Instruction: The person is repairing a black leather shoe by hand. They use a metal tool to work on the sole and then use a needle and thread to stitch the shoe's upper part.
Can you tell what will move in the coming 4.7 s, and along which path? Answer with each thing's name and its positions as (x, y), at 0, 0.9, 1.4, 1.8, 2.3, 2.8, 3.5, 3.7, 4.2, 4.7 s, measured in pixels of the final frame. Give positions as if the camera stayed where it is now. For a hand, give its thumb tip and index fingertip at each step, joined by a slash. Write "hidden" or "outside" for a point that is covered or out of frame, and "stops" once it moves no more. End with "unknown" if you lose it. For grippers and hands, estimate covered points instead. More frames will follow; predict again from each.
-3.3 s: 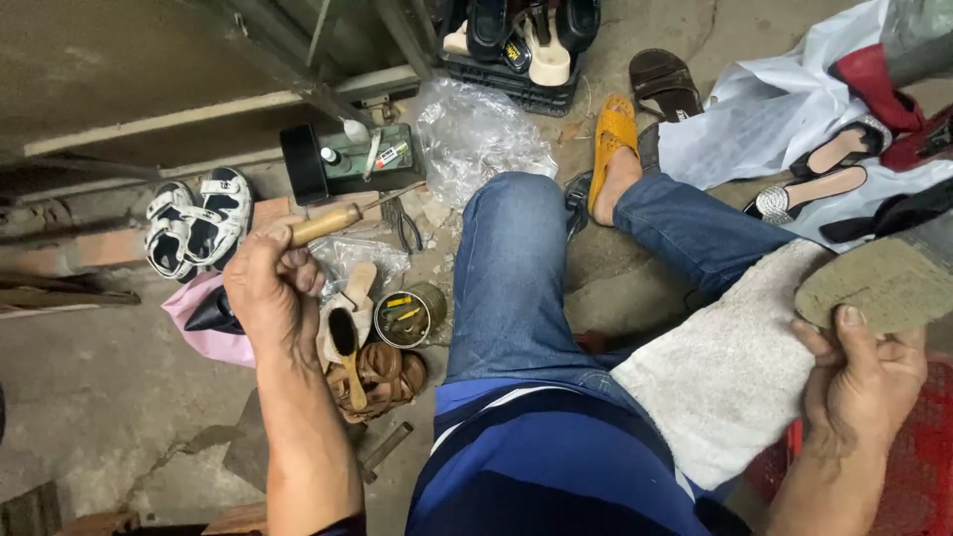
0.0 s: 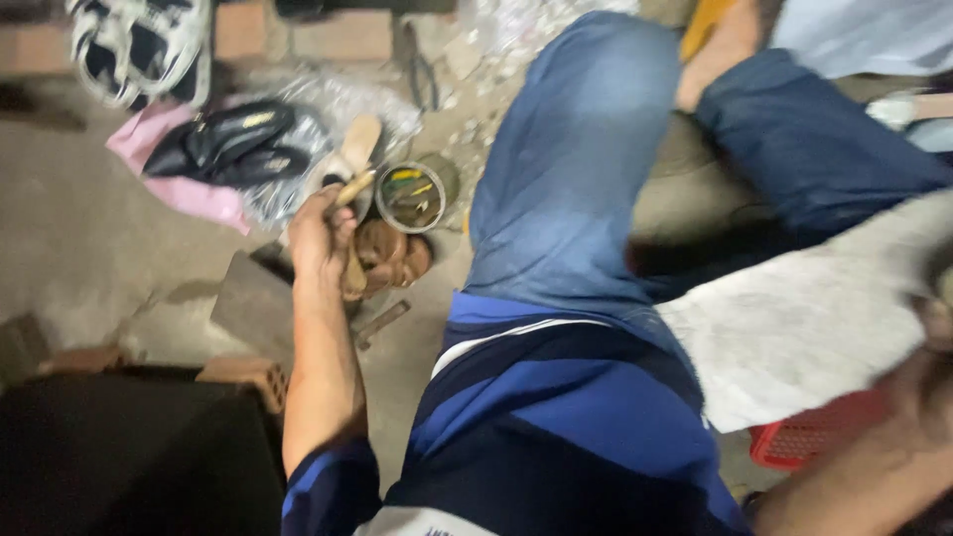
black leather sandal: (938, 280) outside (892, 245) (825, 161) (763, 150) (827, 201) (840, 198) (835, 196) (827, 192) (822, 190)
wooden-handled awl: (354, 188) (467, 204) (831, 298) (781, 220) (801, 203) (885, 263) (858, 278) (873, 268) stops
left hand: (331, 195)/(339, 186) (448, 251)/(478, 217) (805, 313)/(827, 285) (780, 249)/(777, 217) (756, 230)/(784, 198) (836, 289)/(874, 259) (794, 297)/(866, 281) (808, 291)/(873, 270) (817, 290)/(875, 266) (817, 290)/(868, 266)
right hand: (928, 312)/outside outside (924, 344)/(938, 330) (890, 235)/(906, 196) (847, 230)/(865, 200) (888, 274)/(893, 254) (867, 280)/(917, 256) (891, 277)/(905, 261) (884, 281)/(894, 263) (881, 280)/(886, 265)

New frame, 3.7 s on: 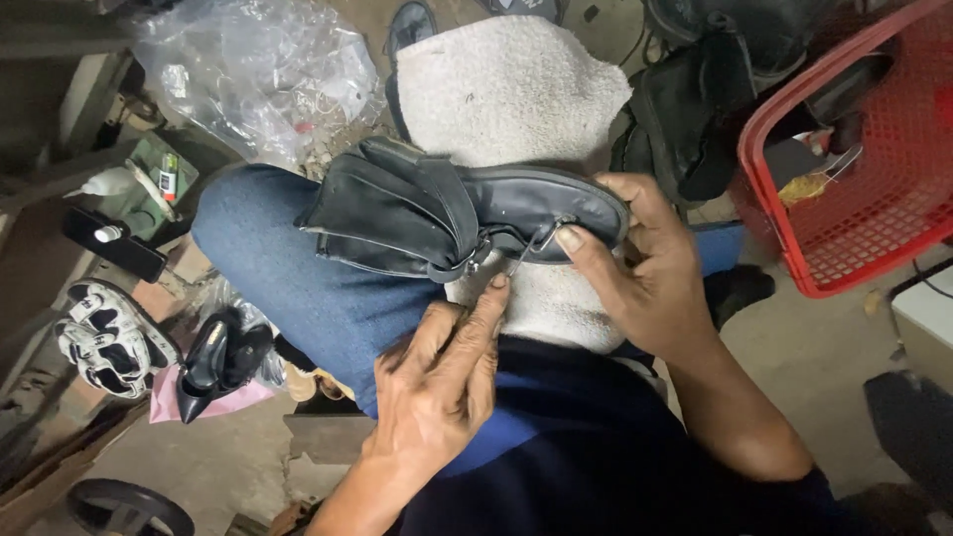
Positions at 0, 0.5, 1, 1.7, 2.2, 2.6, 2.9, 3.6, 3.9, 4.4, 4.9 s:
black leather sandal: (462, 211) (459, 207) (456, 208) (384, 210) (388, 197) (384, 199) (383, 195) (380, 191) (384, 190) (345, 209) (332, 275)
wooden-handled awl: (518, 264) (523, 255) (519, 257) (420, 255) (409, 255) hidden hidden hidden hidden (353, 291) (312, 368)
left hand: (482, 322)/(499, 283) (495, 310)/(506, 272) (492, 313)/(502, 275) (385, 314)/(398, 264) (403, 284)/(419, 238) (403, 282)/(418, 233) (403, 271)/(421, 224) (401, 265)/(423, 224) (401, 258)/(429, 222) (369, 307)/(377, 279) (339, 360)/(354, 333)
right hand: (566, 236)/(580, 200) (570, 238)/(585, 199) (567, 239)/(582, 205) (438, 270)/(458, 267) (443, 257)/(463, 226) (461, 257)/(463, 219) (456, 245)/(459, 213) (452, 244)/(456, 208) (456, 244)/(460, 207) (402, 281)/(405, 248) (389, 332)/(381, 299)

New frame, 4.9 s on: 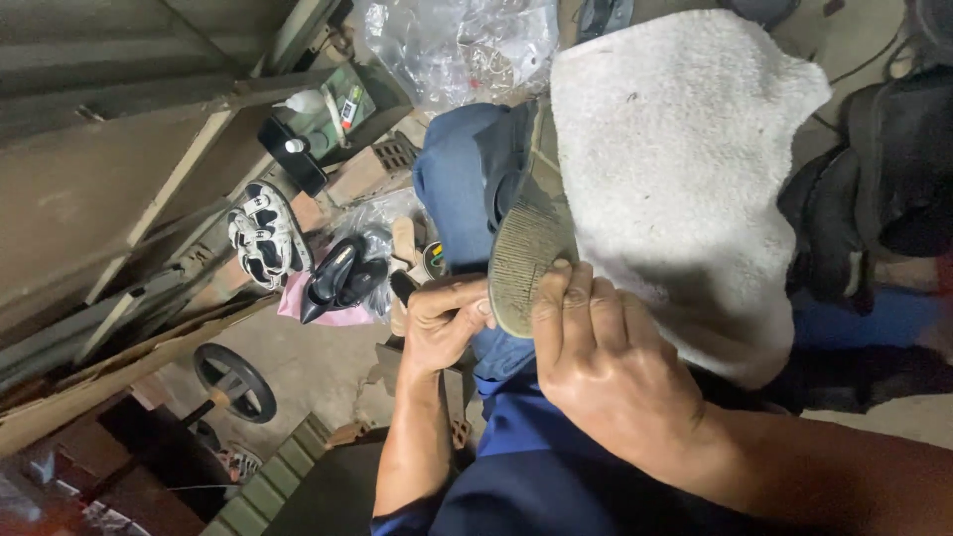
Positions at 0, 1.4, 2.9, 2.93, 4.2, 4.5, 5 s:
black leather sandal: (529, 223) (578, 201) (560, 216) (558, 218) (572, 188) stops
wooden-handled awl: (462, 307) hidden hidden hidden hidden hidden (525, 288)
black thread: hidden hidden hidden hidden hidden (757, 371) (627, 127)
left hand: (487, 307)/(505, 286) (593, 282)/(633, 242) (552, 255)/(554, 232) (549, 255)/(552, 234) outside/(896, 375) (380, 310)/(428, 277) (369, 186)/(372, 176)
right hand: (568, 295)/(569, 260) (676, 269)/(674, 246) (872, 399)/(865, 404) (864, 398)/(857, 407) outside outside (904, 203)/(871, 172)

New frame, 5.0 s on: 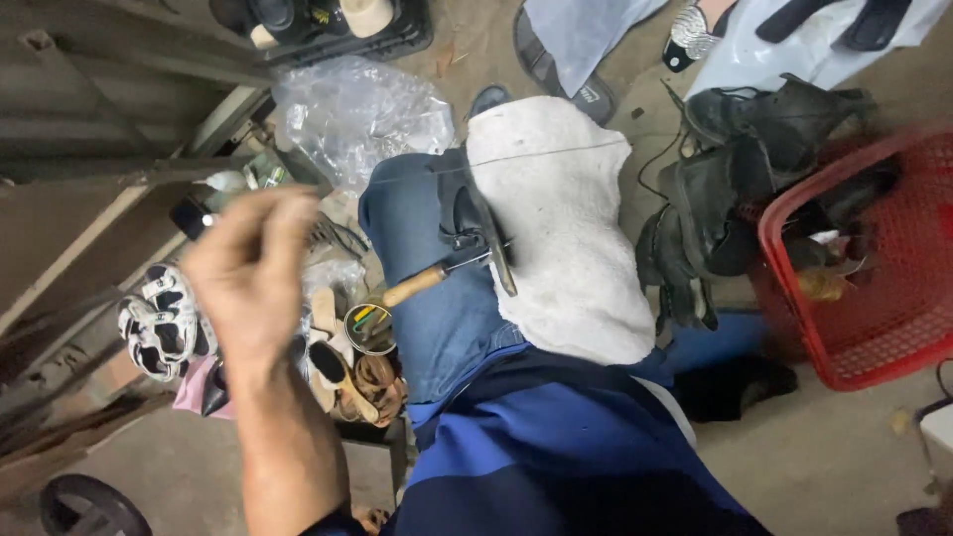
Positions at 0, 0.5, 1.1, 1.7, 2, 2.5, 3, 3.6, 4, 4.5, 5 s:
black leather sandal: (474, 217) (474, 217) (475, 221) (467, 222) (464, 221) (456, 227) (473, 230) (482, 230) (496, 217) stops
wooden-handled awl: (436, 274) (436, 274) (472, 266) (466, 263) (442, 276) (392, 291) (386, 288) (431, 301) (419, 308) (375, 336) (322, 368)
black thread: (499, 158) (504, 250) (524, 149) (517, 154) (516, 171) (430, 278) (433, 267) (427, 245) (481, 274) (448, 289) (484, 276)
left hand: (306, 203)/(309, 196) (431, 245)/(423, 246) (487, 269)/(479, 266) (482, 270)/(470, 268) (459, 279)/(433, 286) (424, 299)/(403, 280) (390, 289)/(387, 307) (449, 291)/(448, 285) (449, 304)/(455, 285) (391, 315)/(388, 345) (266, 344)/(263, 348)
right hand: (676, 203)/(658, 189) (534, 274)/(519, 247) (526, 255)/(509, 242) (542, 261)/(512, 225) (512, 270)/(463, 234) (509, 286)/(451, 237) (643, 349)/(622, 342) (507, 276)/(528, 229) (540, 253)/(553, 254) (532, 264)/(554, 218) (662, 237)/(683, 277)

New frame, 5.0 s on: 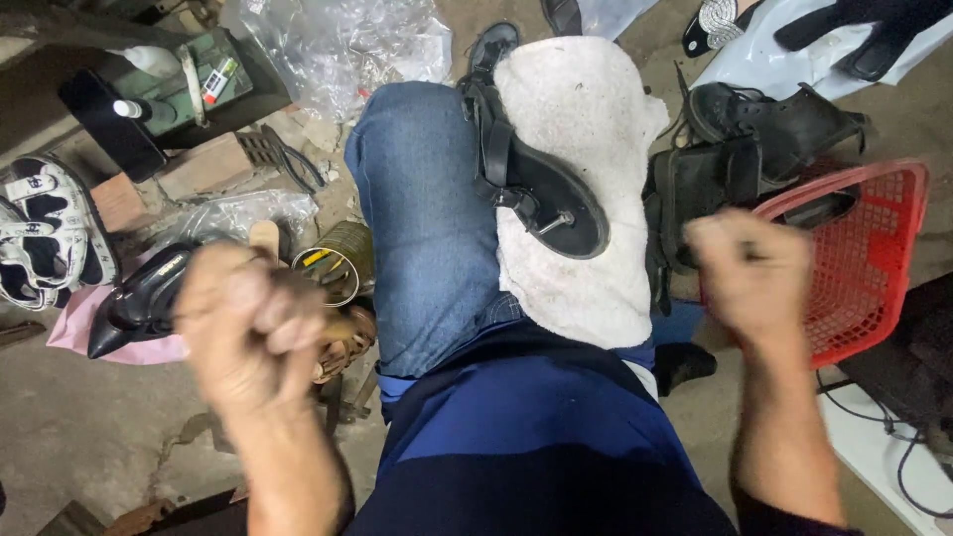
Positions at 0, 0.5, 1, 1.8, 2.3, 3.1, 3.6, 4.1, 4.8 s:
black leather sandal: (533, 176) (533, 176) (533, 176) (532, 174) (564, 173) (571, 146) stops
wooden-handled awl: (335, 325) hidden hidden (433, 264) (461, 215) (590, 232) (597, 230) (603, 230) (612, 223)
black thread: (521, 235) (619, 222) (621, 220) (509, 222) (556, 190) (618, 167) stops
left hand: (258, 284)/(256, 290) (460, 211)/(455, 204) (453, 221)/(448, 220) (484, 236)/(484, 229) (504, 193)/(503, 190) (546, 276)/(575, 233) (548, 278)/(591, 233) (546, 280)/(599, 235) (559, 277)/(606, 225)
right hand: (696, 222)/(710, 267) (851, 244)/(827, 291) (834, 240)/(822, 291) (572, 222)/(586, 235) (622, 210)/(616, 236) (629, 228)/(636, 232) (626, 233)/(635, 233) (626, 233)/(645, 248) (622, 227)/(646, 248)

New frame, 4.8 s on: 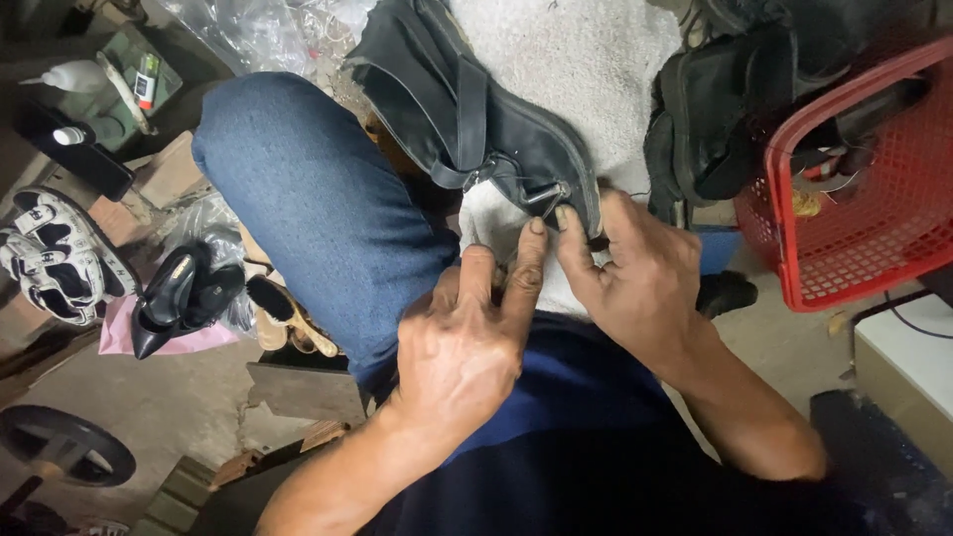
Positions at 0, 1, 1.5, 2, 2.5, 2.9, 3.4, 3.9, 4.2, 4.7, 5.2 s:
black leather sandal: (484, 116) (511, 126) (513, 123) (495, 129) (483, 129) (478, 129) stops
wooden-handled awl: (543, 214) (542, 172) (545, 159) (514, 203) (521, 196) (520, 225) (532, 226) stops
left hand: (490, 284)/(532, 221) (555, 186)/(541, 167) (571, 167)/(555, 153) (545, 217)/(542, 168) (497, 238)/(507, 180) (461, 284)/(499, 237) (450, 302)/(512, 240) (461, 303)/(509, 244) (472, 295)/(515, 246) (466, 306)/(516, 249) (469, 308)/(518, 242)
right hand: (565, 211)/(596, 232) (593, 203)/(577, 203) (598, 185)/(576, 183) (585, 202)/(580, 212) (570, 206)/(572, 192) (570, 214)/(589, 209) (567, 218)/(599, 228) (565, 220)/(599, 241) (563, 220)/(591, 234) (563, 215)/(598, 248) (567, 215)/(597, 247)

